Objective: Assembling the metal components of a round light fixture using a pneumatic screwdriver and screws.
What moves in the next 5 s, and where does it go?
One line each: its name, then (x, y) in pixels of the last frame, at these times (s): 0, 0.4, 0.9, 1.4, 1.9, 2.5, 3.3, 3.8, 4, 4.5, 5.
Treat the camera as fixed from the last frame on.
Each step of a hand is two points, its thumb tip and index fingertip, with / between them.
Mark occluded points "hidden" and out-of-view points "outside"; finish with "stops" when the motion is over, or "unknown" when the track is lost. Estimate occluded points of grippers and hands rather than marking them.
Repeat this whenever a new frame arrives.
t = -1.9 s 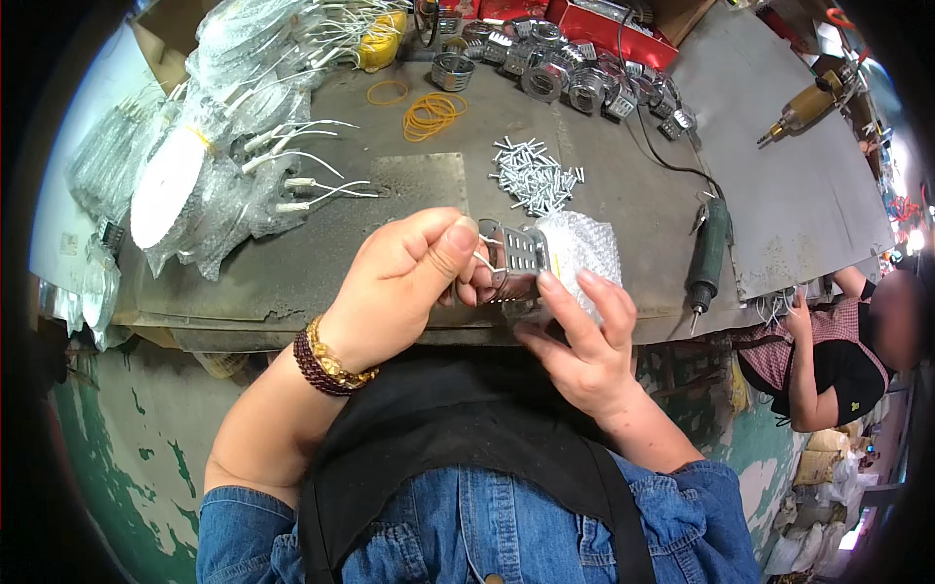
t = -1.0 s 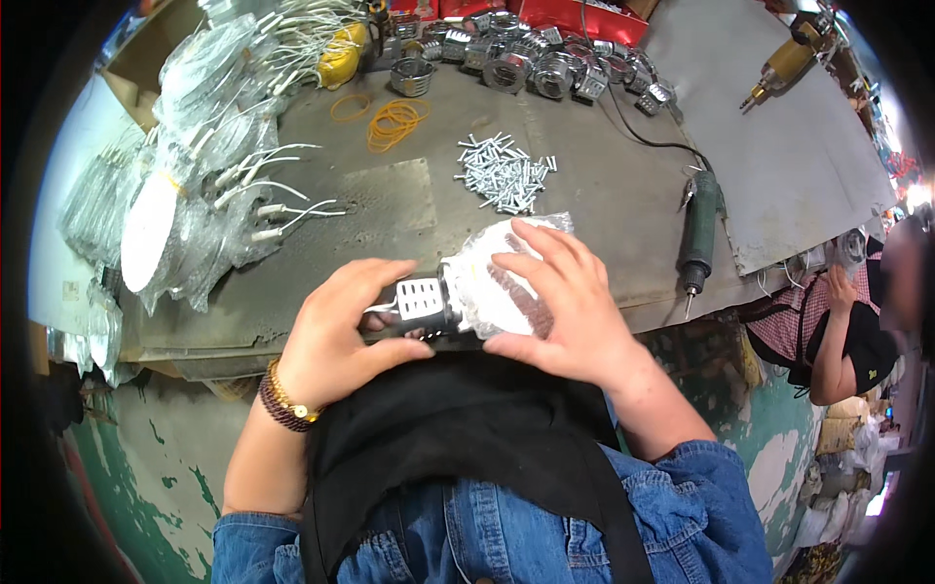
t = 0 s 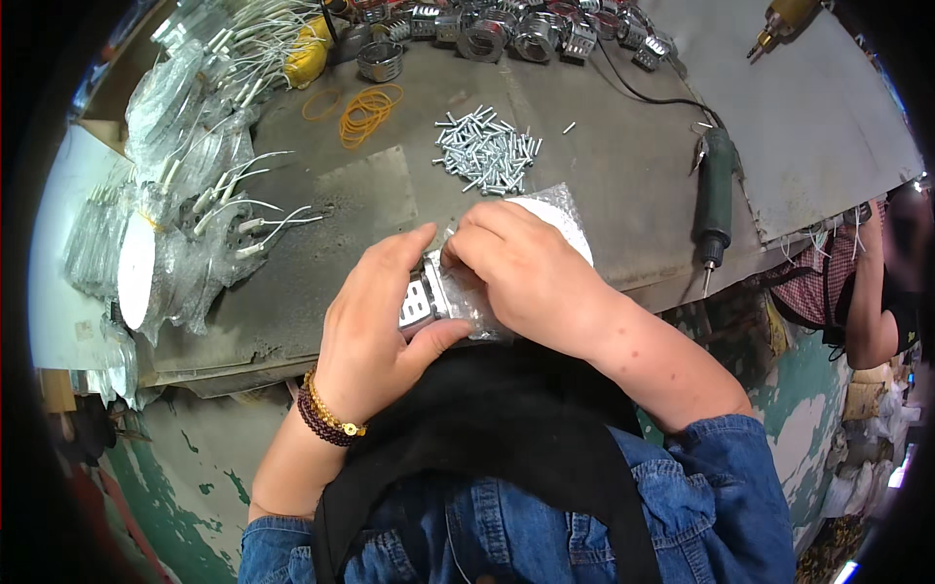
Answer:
bubble-wrapped round white disc with wires: (533, 248) (535, 253) (516, 267) (527, 273) (529, 252) (531, 256) (527, 272) (529, 266) (526, 266) stops
green power screwdriver: (713, 194) (713, 194) (713, 194) (713, 194) (713, 194) (713, 194) (751, 195) (646, 256) (632, 259) stops
small silver screw: (568, 128) (568, 128) (568, 128) (568, 128) (484, 302) hidden hidden hidden hidden hidden hidden
left hand: (463, 335)/(425, 230) (467, 331)/(425, 226) (467, 319)/(438, 226) (469, 324)/(461, 235) (460, 341)/(477, 248) (464, 328)/(464, 238) (468, 323)/(453, 288) (475, 331)/(457, 295) (473, 330)/(458, 293) (475, 332)/(457, 286) (481, 332)/(458, 281)
right hand: (477, 272)/(465, 259) (462, 271)/(453, 255) (538, 192)/(527, 176) (543, 120)/(522, 109) (498, 303)/(494, 287) (471, 305)/(474, 304) (731, 189)/(746, 167) (692, 228)/(675, 195) (671, 233)/(659, 203) (665, 239)/(657, 208) (667, 246)/(659, 214)

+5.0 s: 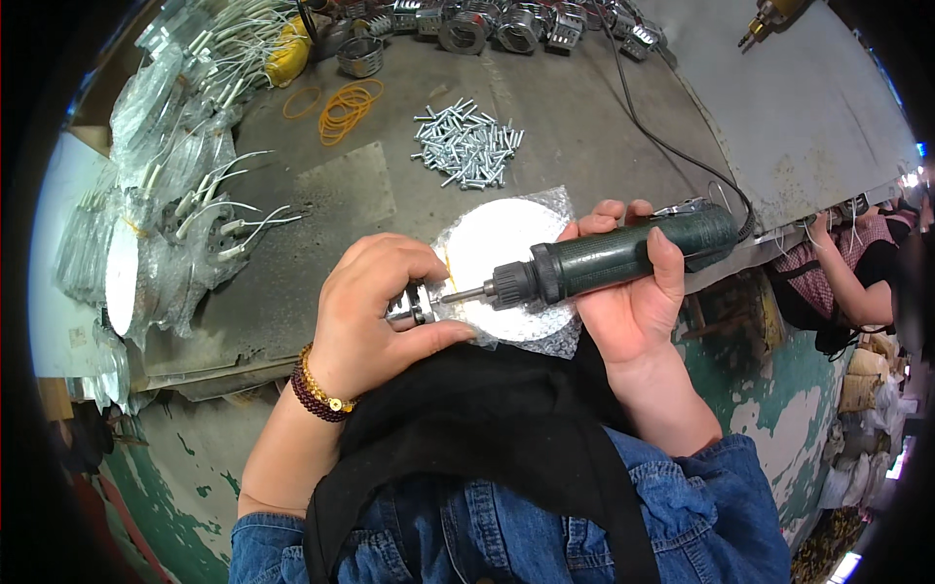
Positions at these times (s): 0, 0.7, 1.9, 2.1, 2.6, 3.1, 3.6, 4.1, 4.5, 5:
bubble-wrapped round white disc with wires: (505, 260) (510, 273) (513, 278) (486, 265) (482, 274) (477, 263) (494, 258) (490, 254) stops
slotted chrome cap: (408, 305) (408, 299) (389, 324) (341, 318) (362, 311) (362, 311) (367, 309) (362, 304) (370, 303) (376, 304)
green power screwdriver: (614, 257) (615, 240) (689, 168) (639, 129) (653, 150) stops
small silver screw: hidden hidden hidden hidden hidden (393, 176) (383, 242) (390, 275) hidden hidden
left hand: (464, 330)/(439, 279) (463, 332)/(434, 252) (417, 347)/(401, 276) (330, 252)/(369, 279) (418, 198)/(407, 186) (375, 183)/(366, 177) (369, 266)/(369, 247) (389, 303)/(376, 248) (409, 329)/(387, 231) (413, 330)/(400, 236)
right hand: (658, 240)/(649, 206) (653, 217)/(643, 179) (670, 123)/(675, 111) (632, 139)/(639, 93) (531, 145)/(537, 132) (441, 277)/(428, 267) (416, 279)/(406, 269) (409, 280)/(409, 268) (434, 309)/(437, 299) (428, 316)/(422, 302)

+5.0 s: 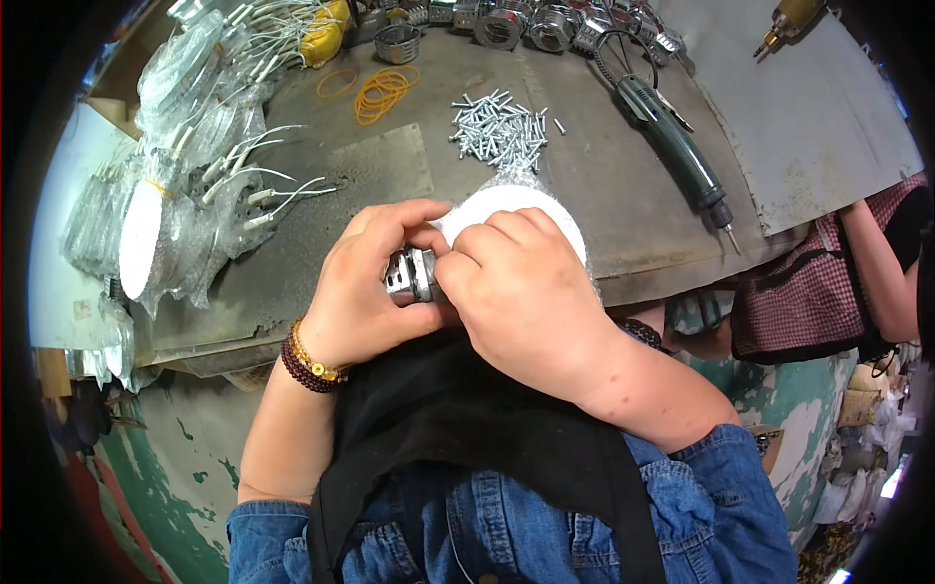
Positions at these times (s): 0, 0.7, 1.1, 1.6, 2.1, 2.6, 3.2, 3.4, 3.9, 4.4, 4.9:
bubble-wrapped round white disc with wires: (514, 234) (516, 236) (509, 254) (532, 264) (532, 255) (530, 255) (530, 255) (528, 256) (529, 256) (528, 256) (534, 263)
slotted chrome cap: (409, 276) (410, 273) (411, 292) (433, 299) (437, 299) (435, 299) (433, 300) (434, 300) (433, 296) (435, 296) (433, 285)
green power screwdriver: (672, 149) (672, 149) (672, 149) (740, 149) (642, 234) (635, 245) (629, 246) (633, 249) (627, 250) (624, 249) (648, 234)
left hand: (443, 304)/(439, 209) (453, 305)/(443, 217) (450, 309)/(441, 276) (476, 320)/(457, 285) (483, 323)/(460, 284) (481, 322)/(459, 285) (478, 320)/(457, 282) (482, 325)/(453, 286) (482, 318)/(463, 269) (487, 316)/(464, 264) (482, 316)/(460, 249)
right hand: (463, 289)/(458, 274) (462, 281)/(456, 271) (565, 226)/(557, 197) (746, 148)/(714, 114) (692, 211)/(673, 181) (682, 224)/(669, 191) (675, 227)/(666, 198) (683, 227)/(672, 201) (676, 235)/(667, 201) (673, 236)/(665, 201) (730, 243)/(695, 181)

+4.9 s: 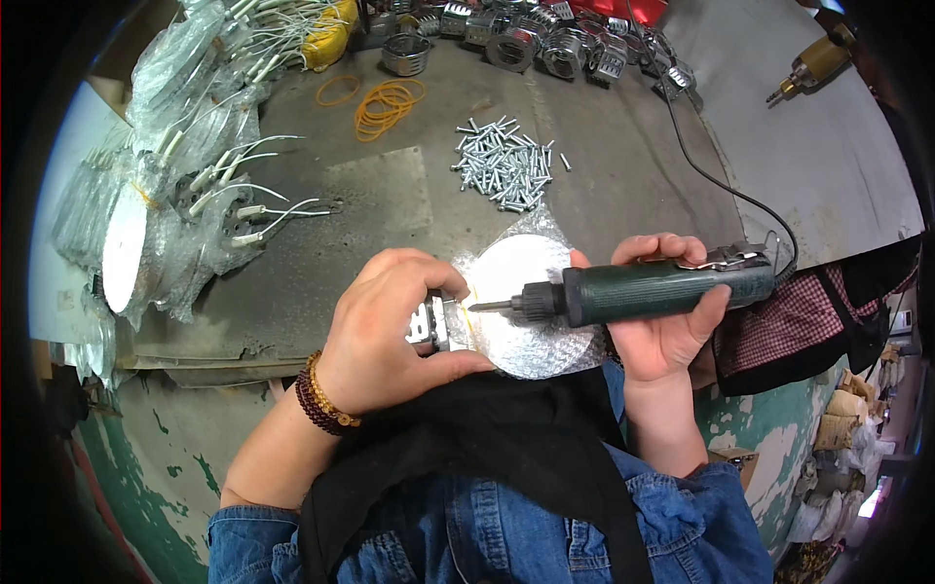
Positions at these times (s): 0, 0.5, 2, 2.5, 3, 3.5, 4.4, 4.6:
bubble-wrapped round white disc with wires: (529, 304) (527, 302) (521, 302) (524, 300) (526, 305) (508, 288) stops
slotted chrome cap: (427, 323) (424, 321) (427, 323) (429, 319) (409, 333) (391, 308) (400, 302) (399, 302)
green power screwdriver: (647, 289) (628, 281) (624, 283) (622, 278) (697, 314) (649, 286) (608, 265) (607, 264)
left hand: (474, 357)/(458, 292) (473, 353)/(456, 285) (474, 361)/(469, 265) (477, 358)/(472, 261) (420, 358)/(427, 290) (383, 276)/(357, 264) (459, 352)/(426, 265) (460, 352)/(427, 264)
right hand: (726, 303)/(699, 238) (699, 273)/(679, 240) (691, 281)/(677, 245) (684, 274)/(667, 243) (789, 392)/(798, 294) (728, 278)/(707, 236) (675, 245)/(663, 221) (676, 245)/(662, 220)

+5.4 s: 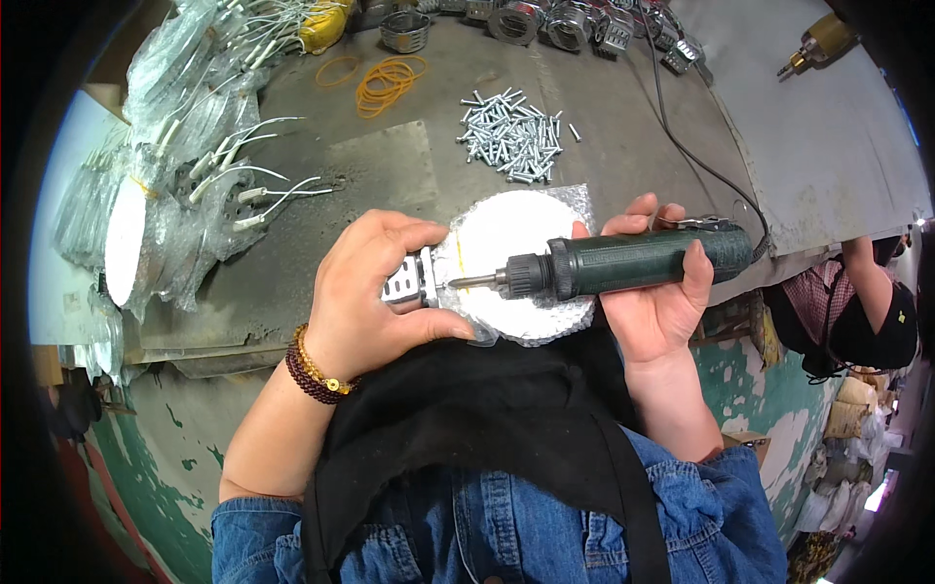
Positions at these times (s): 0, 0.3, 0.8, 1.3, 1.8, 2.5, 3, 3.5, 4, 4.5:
bubble-wrapped round white disc with wires: (523, 264) (521, 264) (522, 262) (529, 265) (524, 277) (196, 387) (113, 302) (107, 309) (109, 312) (104, 316)
slotted chrome cap: (408, 280) (408, 280) (410, 280) (401, 287) (411, 284) (117, 322) (86, 319) (79, 330) (78, 318) (77, 328)
green power screwdriver: (631, 260) (627, 260) (627, 257) (734, 194) (741, 210) stops
left hand: (468, 330)/(438, 239) (467, 328)/(438, 240) (470, 326)/(438, 238) (326, 305)/(316, 306) (335, 366)/(345, 375) (138, 384)/(152, 355) (91, 330)/(105, 325) (127, 311)/(99, 293) (126, 334)/(102, 306) (126, 316)/(99, 307)
right hand: (703, 252)/(687, 213) (698, 252)/(681, 219) (698, 251)/(677, 212) (729, 165)/(760, 143) (532, 302)/(533, 201) (498, 311)/(507, 291) (487, 302)/(496, 293) (484, 306)/(492, 301) stops

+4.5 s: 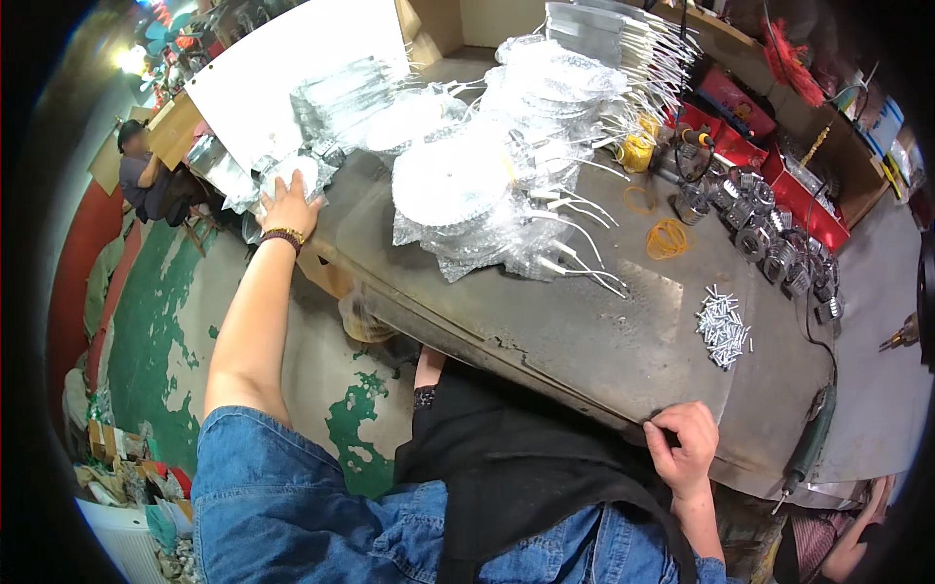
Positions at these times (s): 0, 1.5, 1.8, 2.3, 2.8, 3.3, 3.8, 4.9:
bubble-wrapped round white disc with wires: (289, 181) (313, 192) stops
slotted chrome cap: (266, 164) (343, 157) stops
bubble-wrapped round white disc with wires: (453, 175) (708, 420) (712, 415) (710, 416) (720, 403) (724, 406) (717, 409) (711, 411)
slotted chrome cap: (779, 263) (779, 263) (781, 251) (620, 322) (569, 362) (639, 384) (641, 386) (650, 391)
left hand: (316, 204)/(295, 172) (631, 368)/(630, 371) (603, 358)/(598, 361) (632, 339)/(653, 256) (560, 379)/(588, 328) (613, 417)/(643, 332) (606, 386)/(613, 339) (624, 414)/(657, 364)
right hand: (647, 423)/(659, 425) (721, 398)/(724, 369) (773, 265)/(783, 239) (637, 316)/(637, 269) (611, 377)/(612, 362) (626, 415)/(647, 353) (615, 419)/(636, 355) (662, 446)/(669, 442)

